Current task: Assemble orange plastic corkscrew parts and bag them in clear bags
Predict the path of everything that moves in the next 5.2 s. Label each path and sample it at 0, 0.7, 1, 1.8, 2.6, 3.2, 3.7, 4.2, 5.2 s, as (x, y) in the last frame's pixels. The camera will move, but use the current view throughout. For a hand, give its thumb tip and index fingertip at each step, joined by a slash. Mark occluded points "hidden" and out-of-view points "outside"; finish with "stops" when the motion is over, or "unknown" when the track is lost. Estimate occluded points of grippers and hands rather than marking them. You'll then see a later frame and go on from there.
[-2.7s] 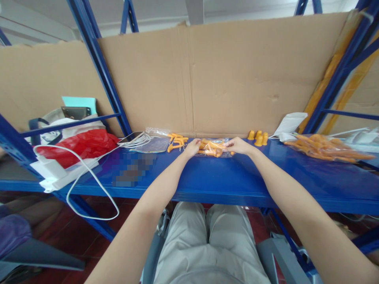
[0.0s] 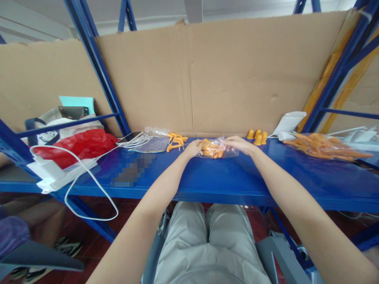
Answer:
clear bag of orange corkscrews: (216, 148) (214, 153) (215, 153) (214, 154) (212, 163) (212, 166) (213, 165) (215, 164) (217, 163)
left hand: (201, 144)/(205, 143) (214, 149)/(217, 143) (218, 150)/(219, 142) unknown
right hand: (218, 139)/(224, 147) (226, 140)/(227, 142) (231, 137)/(238, 140) (229, 142)/(230, 142) (223, 142)/(225, 143) (220, 143)/(221, 145) (220, 143)/(222, 145) (222, 149)/(222, 147) (226, 149)/(227, 147)

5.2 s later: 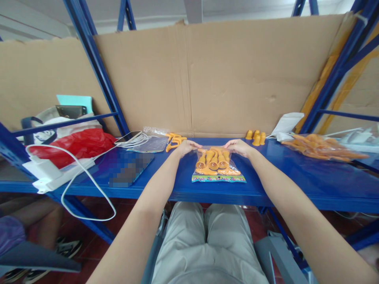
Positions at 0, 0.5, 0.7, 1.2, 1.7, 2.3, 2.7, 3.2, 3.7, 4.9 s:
left hand: (199, 149)/(200, 147) (202, 152)/(201, 149) (202, 152)/(202, 150) (205, 150)/(203, 153) (211, 149)/(209, 151) (208, 147)/(207, 149) (216, 151)/(218, 152) (211, 148)/(207, 150) (209, 148)/(206, 149) (216, 147)/(216, 151)
right hand: (225, 150)/(225, 147) (227, 149)/(226, 149) (229, 149)/(227, 150) (229, 143)/(229, 149) (218, 151)/(224, 151) (219, 149)/(223, 145) (225, 149)/(220, 151) (224, 146)/(221, 145) (220, 144)/(223, 149) (219, 148)/(221, 155)

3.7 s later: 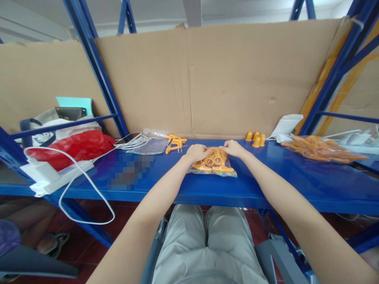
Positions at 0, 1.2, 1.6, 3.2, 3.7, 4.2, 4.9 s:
clear bag of orange corkscrews: (214, 162) (217, 166) (224, 153) (304, 140) (312, 141) stops
orange T-handle corkscrew: (172, 148) (172, 148) (172, 148) (172, 148) (172, 148) (171, 147) (191, 141)
left hand: (210, 150)/(206, 151) (217, 149)/(217, 153) (206, 135)/(209, 131) (207, 145)/(209, 144) (195, 149)/(194, 141) (178, 150)/(177, 145) (191, 143)/(193, 141)
right hand: (220, 146)/(223, 150) (219, 149)/(221, 156) (228, 140)/(227, 140) (302, 134)/(315, 133) (244, 126)/(242, 127) (239, 143)/(236, 140) (250, 142)/(252, 136)

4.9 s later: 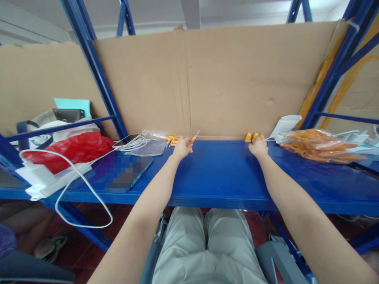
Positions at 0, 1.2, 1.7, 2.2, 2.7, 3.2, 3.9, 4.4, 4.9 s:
orange T-handle corkscrew: (190, 142) (199, 145) (199, 146) (201, 148) stops
orange plastic corkscrew sleeve: (255, 140) (243, 136) (223, 146) (220, 146) (218, 145) (217, 146) (217, 145) (217, 143) (218, 146)
left hand: (190, 144)/(192, 142) (197, 147)/(200, 145) (196, 149)/(199, 146) (199, 149)/(201, 146) (201, 149)/(203, 145) (202, 150)/(203, 147) stops
right hand: (249, 143)/(251, 137) (240, 138)/(241, 136) (226, 149)/(222, 145) (221, 149)/(217, 146) (219, 149)/(215, 142) (217, 141)/(222, 147) (218, 140)/(219, 148) (219, 140)/(218, 141) (220, 138)/(220, 146)

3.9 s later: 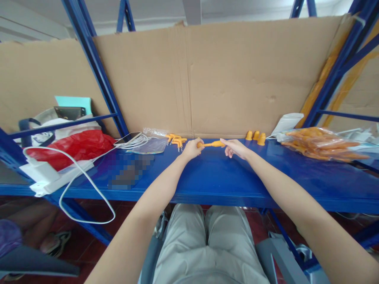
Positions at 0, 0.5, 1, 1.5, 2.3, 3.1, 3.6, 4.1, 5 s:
orange T-handle corkscrew: (203, 145) (203, 145) (204, 146) (203, 145) (203, 146) (203, 146) (203, 145) (203, 146) (228, 140)
orange plastic corkscrew sleeve: (218, 144) (218, 142) (219, 145) (218, 143) (217, 145) (217, 145) (218, 145) (217, 145) (236, 143)
left hand: (203, 148)/(204, 146) (203, 148)/(204, 145) (204, 149)/(205, 146) (203, 148)/(204, 145) (203, 149)/(204, 146) (203, 149)/(204, 146) (204, 148)/(205, 146) (203, 149)/(204, 146) (184, 148)/(182, 144)
right hand: (219, 138)/(220, 146) (220, 138)/(219, 139) (221, 136)/(220, 144) (219, 139)/(222, 145) (218, 140)/(222, 148) (217, 143)/(220, 145) (219, 139)/(223, 148) (218, 144)/(219, 145) (234, 140)/(241, 144)

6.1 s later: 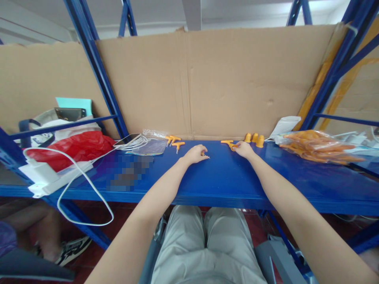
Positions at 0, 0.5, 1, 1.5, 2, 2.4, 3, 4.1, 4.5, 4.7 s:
orange plastic corkscrew sleeve: (260, 141) (260, 141) (260, 141) (260, 141) (250, 130) (225, 143) (223, 146) (217, 144) stops
left hand: (207, 157)/(206, 153) (194, 153)/(200, 148) (198, 156)/(201, 153) (199, 157)/(201, 155) (199, 153)/(200, 148) stops
right hand: (232, 147)/(233, 148) (232, 149)/(231, 147) (245, 144)/(244, 140) (250, 144)/(252, 143) (246, 135)/(247, 131) (228, 146)/(226, 142) (226, 149)/(223, 145) (217, 148)/(214, 141) (215, 140)/(221, 147) (216, 137)/(220, 147)

